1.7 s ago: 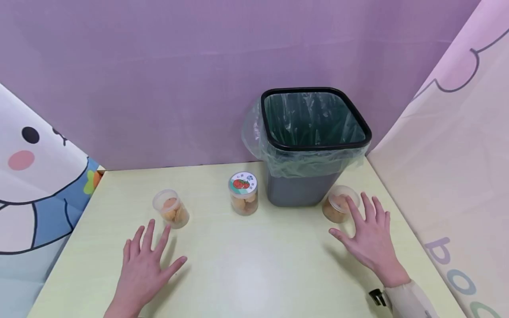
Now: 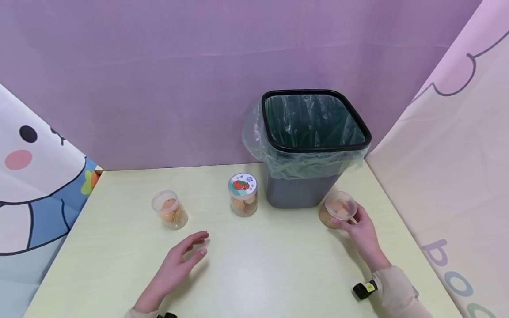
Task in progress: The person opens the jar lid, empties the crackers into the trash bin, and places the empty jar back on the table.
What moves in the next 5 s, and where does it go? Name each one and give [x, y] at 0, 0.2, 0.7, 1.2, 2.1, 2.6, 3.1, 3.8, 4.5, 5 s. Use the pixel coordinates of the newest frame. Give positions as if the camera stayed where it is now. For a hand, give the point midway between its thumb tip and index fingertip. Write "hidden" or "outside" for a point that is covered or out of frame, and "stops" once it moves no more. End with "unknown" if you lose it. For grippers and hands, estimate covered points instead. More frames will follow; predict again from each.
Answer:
clear plastic jar: [336, 210] [333, 215] [311, 226] [285, 240] [262, 250] [262, 250] [264, 249] [266, 255] [256, 241] [261, 244]
clear round jar lid: [341, 205] [337, 209] [316, 220] [288, 235] [272, 241] [273, 240] [274, 239] [274, 239] [262, 227] [269, 231]
bunch of round crackers: [335, 213] [331, 217] [310, 228] [284, 242] [259, 253] [258, 253] [261, 253] [264, 257] [254, 246] [258, 248]
left hand: [204, 242] [205, 240] [211, 236] [227, 240] [253, 255] [257, 257] [261, 257] [266, 264] [255, 248] [258, 251]
right hand: [340, 209] [336, 213] [315, 224] [288, 239] [270, 248] [270, 246] [271, 237] [270, 236] [270, 233] [268, 231]

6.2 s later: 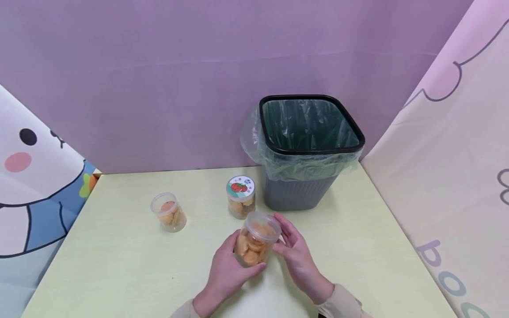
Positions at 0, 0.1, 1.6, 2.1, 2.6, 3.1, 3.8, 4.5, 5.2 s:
clear plastic jar: [256, 241] [258, 242] [254, 237] [261, 245] [260, 244] [256, 239] [261, 249] [259, 252] [251, 250]
clear round jar lid: [262, 227] [265, 227] [259, 221] [269, 230] [265, 230] [264, 226] [271, 236] [276, 234] [304, 228]
bunch of round crackers: [254, 245] [256, 245] [251, 241] [259, 249] [257, 247] [253, 243] [258, 252] [257, 255] [249, 252]
left hand: [255, 248] [256, 248] [254, 243] [261, 254] [258, 252] [254, 247] [260, 255] [259, 259] [251, 255]
right hand: [270, 228] [269, 227] [270, 223] [264, 227] [274, 223] [269, 227] [266, 231] [271, 230] [296, 226]

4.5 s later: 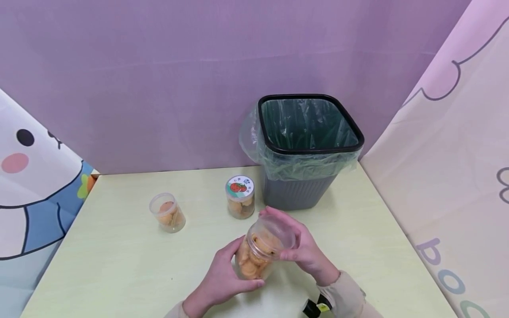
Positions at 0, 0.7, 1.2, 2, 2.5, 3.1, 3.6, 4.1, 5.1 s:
clear plastic jar: [258, 253] [251, 250] [249, 249] [249, 249] [246, 246] [245, 247] [243, 245] [243, 240] [220, 173]
clear round jar lid: [275, 234] [304, 228] [317, 235] [330, 232] stops
bunch of round crackers: [256, 255] [249, 252] [247, 252] [247, 251] [244, 248] [243, 249] [242, 247] [241, 243] [219, 175]
left hand: [259, 259] [250, 255] [247, 254] [247, 253] [244, 250] [243, 250] [243, 249] [241, 244] [220, 182]
right hand: [270, 230] [295, 225] [314, 227] [329, 231] [334, 220] [364, 160] [355, 127] [348, 123] [347, 124]

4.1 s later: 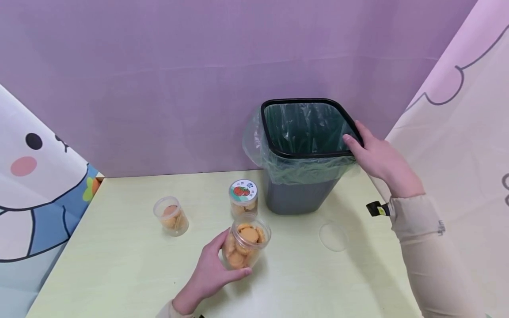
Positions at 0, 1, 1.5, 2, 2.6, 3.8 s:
clear plastic jar: [245, 243] [223, 175] [228, 151] [241, 132] [257, 125] [268, 121]
bunch of round crackers: [243, 246] [222, 178] [225, 153] [238, 134] [255, 126] [267, 124]
left hand: [244, 246] [223, 184] [227, 160] [235, 141] [247, 132] [251, 113]

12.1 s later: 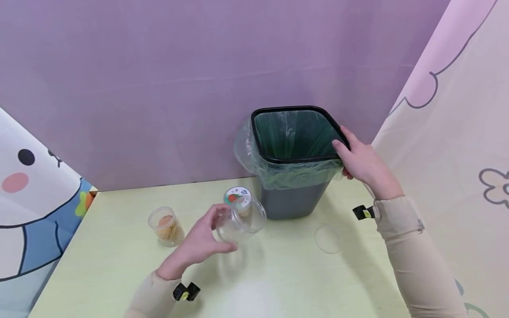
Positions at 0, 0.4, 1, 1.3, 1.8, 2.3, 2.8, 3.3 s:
clear plastic jar: [240, 221] [261, 237] [292, 244] [297, 243] [299, 234] stops
left hand: [233, 227] [256, 245] [284, 248] [289, 247] [292, 240] [281, 234] [255, 236] [226, 226]

